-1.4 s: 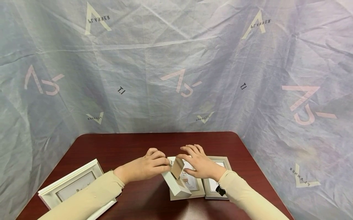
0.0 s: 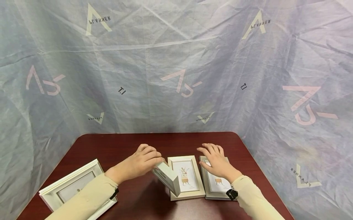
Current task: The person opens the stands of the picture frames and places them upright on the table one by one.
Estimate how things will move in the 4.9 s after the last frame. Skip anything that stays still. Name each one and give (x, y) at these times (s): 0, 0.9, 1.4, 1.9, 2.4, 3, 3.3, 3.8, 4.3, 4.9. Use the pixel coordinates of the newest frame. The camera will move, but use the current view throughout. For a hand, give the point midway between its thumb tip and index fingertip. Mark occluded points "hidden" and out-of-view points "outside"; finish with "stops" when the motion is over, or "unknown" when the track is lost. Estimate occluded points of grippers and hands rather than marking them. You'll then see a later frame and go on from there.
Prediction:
pale green picture frame: (166, 176) (161, 167) (161, 165) (160, 165) (156, 161) (147, 161) (142, 163) (138, 166) stops
left hand: (161, 163) (162, 151) (163, 148) (162, 148) (157, 144) (148, 144) (142, 146) (138, 149) stops
right hand: (199, 156) (192, 163) (180, 170) (178, 169) (173, 164) (164, 162) (159, 163) (155, 165) stops

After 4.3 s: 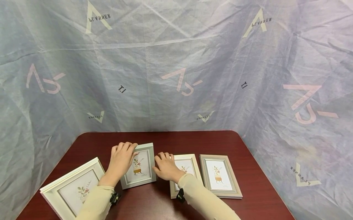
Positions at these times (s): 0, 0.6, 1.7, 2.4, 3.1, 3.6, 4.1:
left hand: (138, 149) (137, 148) (141, 145) (159, 154) (171, 176) (171, 176) (166, 169)
right hand: (154, 164) (154, 163) (162, 163) (178, 158) (180, 159) (180, 158) (181, 155)

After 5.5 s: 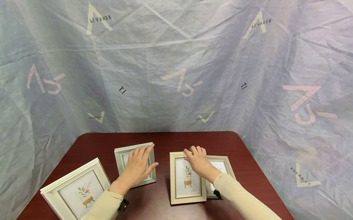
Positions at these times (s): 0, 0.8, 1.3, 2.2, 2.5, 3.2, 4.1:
cream picture frame with gold trim: (188, 177) (188, 175) (186, 173) (179, 168) (180, 165) stops
left hand: (156, 154) (157, 148) (159, 151) (161, 154) (163, 154) (166, 154) (171, 162)
right hand: (185, 156) (186, 154) (186, 158) (189, 162) (191, 162) (191, 163) (189, 164)

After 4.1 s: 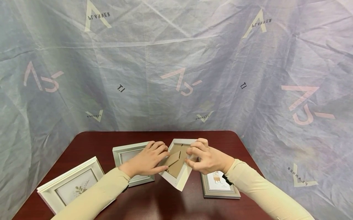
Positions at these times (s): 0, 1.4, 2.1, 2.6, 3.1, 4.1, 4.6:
cream picture frame with gold trim: (179, 163) (180, 165) (180, 162) (182, 156) (184, 153) stops
left hand: (169, 162) (165, 158) (165, 152) (158, 146) (155, 145) (163, 156) (169, 169)
right hand: (188, 163) (188, 165) (189, 160) (187, 149) (187, 141) stops

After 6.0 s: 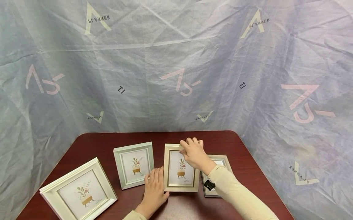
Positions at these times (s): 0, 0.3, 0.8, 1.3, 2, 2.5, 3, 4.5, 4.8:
left hand: (165, 181) (164, 183) (162, 184) (162, 184) (163, 179) (171, 184) (186, 197) (201, 204) (198, 194)
right hand: (181, 151) (178, 153) (177, 156) (177, 157) (182, 151) (196, 143) (208, 149) (213, 157) (217, 155)

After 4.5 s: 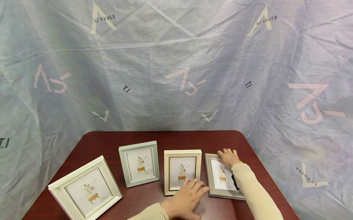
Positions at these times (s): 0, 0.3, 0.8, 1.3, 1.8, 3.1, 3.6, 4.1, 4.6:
gray-brown picture frame: (226, 175) (227, 174) (228, 173) (226, 172) (228, 173) (235, 147) (229, 143) (225, 141) (220, 140)
left hand: (206, 204) (203, 194) (199, 176) (195, 164) (194, 163) (192, 150) (191, 144) (192, 137) (192, 133)
right hand: (218, 157) (222, 155) (226, 152) (225, 151) (227, 153) (237, 129) (238, 128) (239, 128) (234, 131)

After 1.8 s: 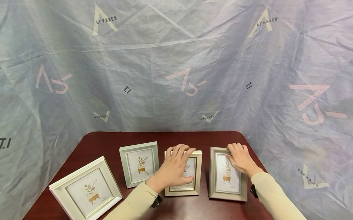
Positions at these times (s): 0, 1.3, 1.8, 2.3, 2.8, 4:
gray-brown picture frame: (228, 174) (236, 147) (230, 143) (226, 140) (221, 139) (216, 141)
left hand: (194, 163) (193, 151) (191, 144) (192, 137) (192, 134) (197, 145)
right hand: (228, 154) (238, 129) (239, 128) (239, 129) (234, 131) (228, 138)

